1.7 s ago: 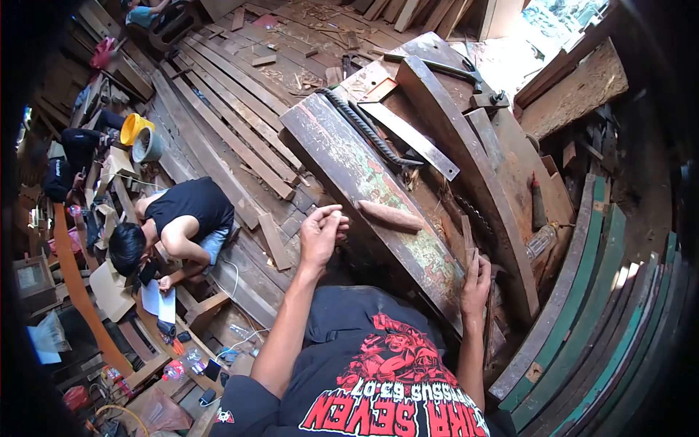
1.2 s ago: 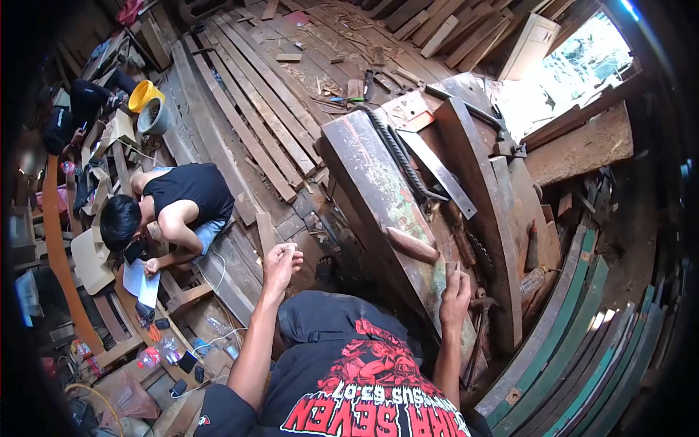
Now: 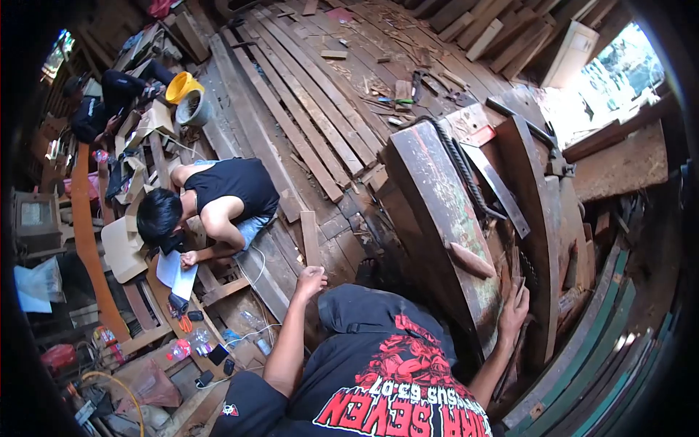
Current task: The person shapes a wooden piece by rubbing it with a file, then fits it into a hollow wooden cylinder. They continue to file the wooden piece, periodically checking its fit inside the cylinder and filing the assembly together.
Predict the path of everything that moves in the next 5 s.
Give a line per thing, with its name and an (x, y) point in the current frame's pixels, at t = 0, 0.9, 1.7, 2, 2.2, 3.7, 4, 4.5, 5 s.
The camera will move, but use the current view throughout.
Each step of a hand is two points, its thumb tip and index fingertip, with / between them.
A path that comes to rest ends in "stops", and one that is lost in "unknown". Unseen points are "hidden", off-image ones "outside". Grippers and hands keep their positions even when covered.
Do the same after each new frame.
tapered round wooden peg: (472, 260) (472, 260) (478, 263) (486, 262) (480, 260) (484, 275) (482, 276) (488, 282) (483, 286)
flat filing stick wrapped with sandpaper: (516, 273) (507, 283) (500, 288) (504, 289) (514, 297) (521, 290) stops
left hand: (323, 268)/(323, 271) (319, 284)/(318, 284) (476, 272)/(484, 256) (484, 270)/(494, 255) (482, 264)/(497, 251) (505, 283)/(506, 271) (502, 282)/(508, 270) (512, 286)/(517, 276) (508, 290)/(504, 280)
right hand: (517, 286)/(518, 284) (502, 298)/(510, 294) (504, 299)/(491, 298) (515, 305)/(499, 297) (518, 309)/(502, 294) (519, 302)/(507, 299) (519, 302)/(506, 298) (520, 303)/(507, 300) (520, 306)/(508, 304)

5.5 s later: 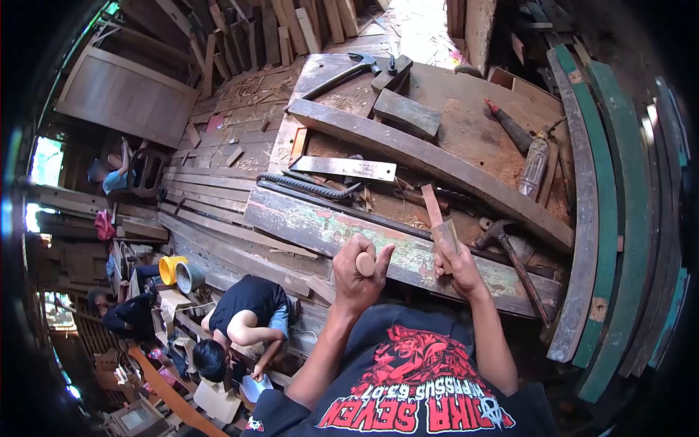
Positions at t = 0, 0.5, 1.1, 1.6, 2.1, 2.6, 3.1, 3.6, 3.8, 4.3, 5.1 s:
tapered round wooden peg: (366, 263) (355, 273) (348, 269) (349, 258) (349, 258) (352, 258) (352, 255) (355, 257) (357, 256) (355, 257) (349, 254)
flat filing stick wrapped with sandpaper: (440, 225) (438, 226) (366, 249) (378, 232) (370, 239) (370, 236) (369, 237) (375, 227) (381, 231) (373, 239) (370, 232)
left hand: (391, 249)/(370, 256) (354, 272)/(369, 258) (354, 261)/(355, 269) (355, 254)/(350, 262) (354, 252)/(353, 260) (355, 245)/(361, 256) (355, 243)/(358, 257) (357, 244)/(360, 257) (357, 244)/(364, 258) (357, 244)/(358, 257) (355, 238)/(360, 238)
right hand: (442, 240)/(437, 249) (438, 241)/(433, 251) (370, 269)/(382, 253) (376, 254)/(386, 242) (367, 256)/(380, 243) (368, 257)/(379, 241) (369, 255)/(376, 240) (375, 246)/(384, 232) (376, 251)/(389, 240) (370, 256)/(383, 242) (368, 248)/(376, 235)

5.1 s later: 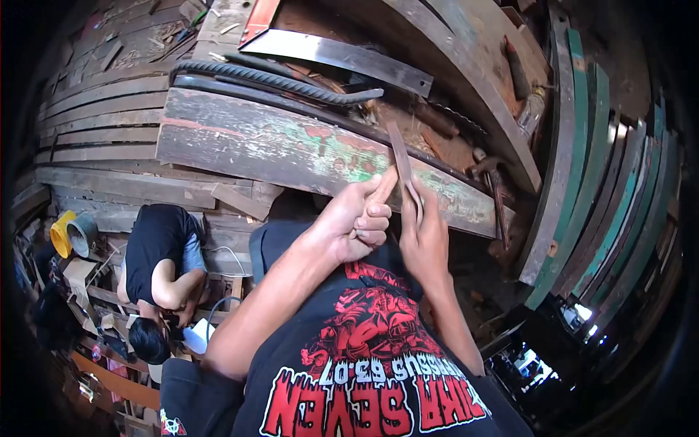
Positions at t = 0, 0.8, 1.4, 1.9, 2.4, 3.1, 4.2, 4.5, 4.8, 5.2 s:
tapered round wooden peg: (376, 200) (373, 181) (365, 202) (369, 198) (368, 208) (364, 206) (363, 207) (360, 212) (356, 215) (362, 205)
flat filing stick wrapped with sandpaper: (405, 168) (402, 143) (385, 176) (388, 157) (385, 173) (378, 151) (373, 142) (376, 163) (374, 175) (424, 141)
left hand: (379, 175)/(395, 178) (373, 161)/(394, 154) (365, 181)/(382, 187) (366, 183)/(380, 196) (365, 182)/(377, 194) (365, 180)/(373, 198) (369, 184)/(376, 199) (366, 183)/(383, 192) (362, 180)/(377, 199) (362, 182)/(375, 203)
right hand: (407, 193)/(413, 173) (406, 168)/(417, 146) (391, 214)/(399, 188) (394, 188)/(399, 168) (392, 202)/(398, 180) (386, 186)/(393, 163) (384, 176)/(390, 155) (388, 200)/(393, 177) (385, 201)/(392, 178) (440, 188)/(448, 163)

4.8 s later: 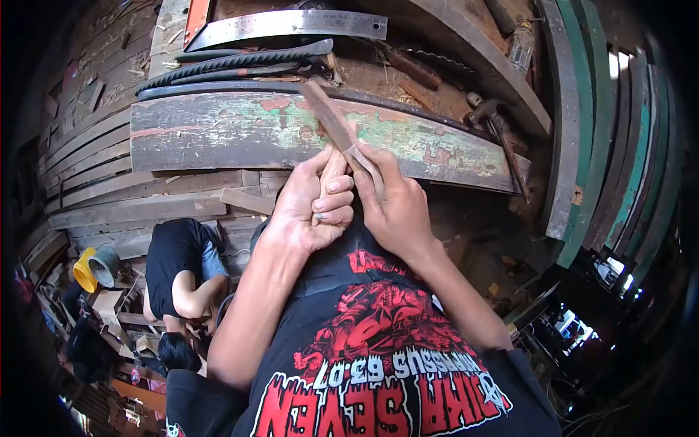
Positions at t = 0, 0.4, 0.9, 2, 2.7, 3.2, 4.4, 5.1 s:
tapered round wooden peg: (330, 182) (335, 170) (398, 164) (511, 173) (519, 171) (510, 175) (474, 169) (491, 223)
flat filing stick wrapped with sandpaper: (342, 134) (386, 83) (457, 107) (470, 136) (525, 136) stops
left hand: (331, 143)/(348, 159) (332, 145)/(348, 164) (398, 164)/(394, 181) (508, 162)/(512, 145) (519, 182)/(511, 136) (483, 170)/(474, 152) (480, 155)/(446, 112) (394, 51)/(438, 97)
right hand: (359, 160)/(361, 132) (417, 131)/(423, 101) (465, 137)/(448, 138) (486, 166)/(485, 150) (534, 167)/(538, 146) (531, 184)/(515, 163) (492, 192)/(474, 158) (518, 242)/(473, 242)

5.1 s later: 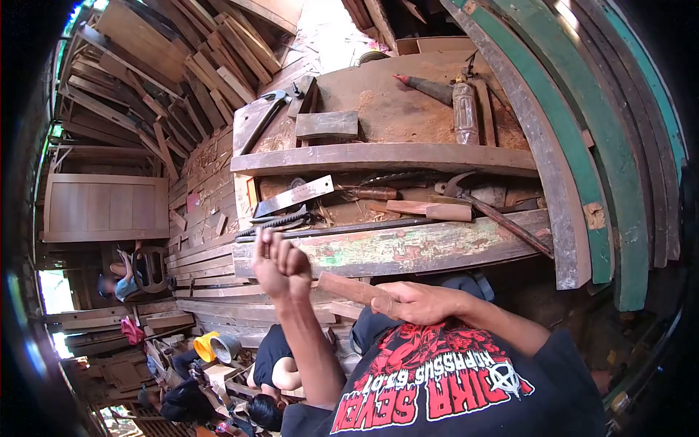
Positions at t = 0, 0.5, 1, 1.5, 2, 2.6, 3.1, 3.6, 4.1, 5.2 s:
tapered round wooden peg: (358, 292) (378, 247) (380, 250) (389, 258) (361, 246) (342, 251) (370, 263) (427, 239) (430, 259) (422, 231)
left hand: (256, 231)/(265, 241) (377, 240)/(384, 230) (359, 231)/(379, 244) (304, 226)/(312, 215) (339, 226)/(357, 228) (324, 237)/(335, 225) (367, 237)/(388, 224) (396, 242)/(407, 253) (380, 229)/(387, 216) (409, 250)/(401, 218)
right hand: (373, 303)/(374, 310) (382, 254)/(374, 261) (379, 260)/(376, 278) (389, 278)/(382, 246) (408, 258)/(412, 238) (397, 272)/(393, 244) (361, 272)/(361, 248) (439, 179)/(413, 185) (417, 197)/(413, 242) (428, 230)/(426, 223)

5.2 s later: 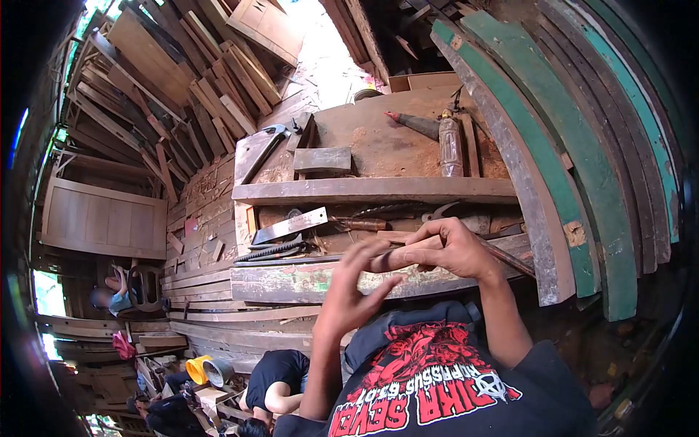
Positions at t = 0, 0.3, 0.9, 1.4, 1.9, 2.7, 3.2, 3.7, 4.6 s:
tapered round wooden peg: (404, 256) (410, 259) (420, 269) (420, 278) (446, 255) (421, 253) (408, 251) (414, 256) (409, 268)
left hand: (393, 273)/(385, 244) (402, 270)/(393, 278) (395, 280)/(398, 307) (425, 289)/(412, 287) (424, 284)/(421, 258) (369, 260)/(367, 254) (389, 268)/(387, 251) (406, 271)/(404, 251) (410, 278)/(406, 250)
right hand: (409, 254)/(408, 249) (425, 221)/(423, 229) (468, 187)/(464, 209) (422, 222)/(421, 254) (462, 192)/(457, 218) (451, 220)/(421, 235) (436, 227)/(414, 241) (426, 236)/(404, 249) (416, 243)/(394, 261)

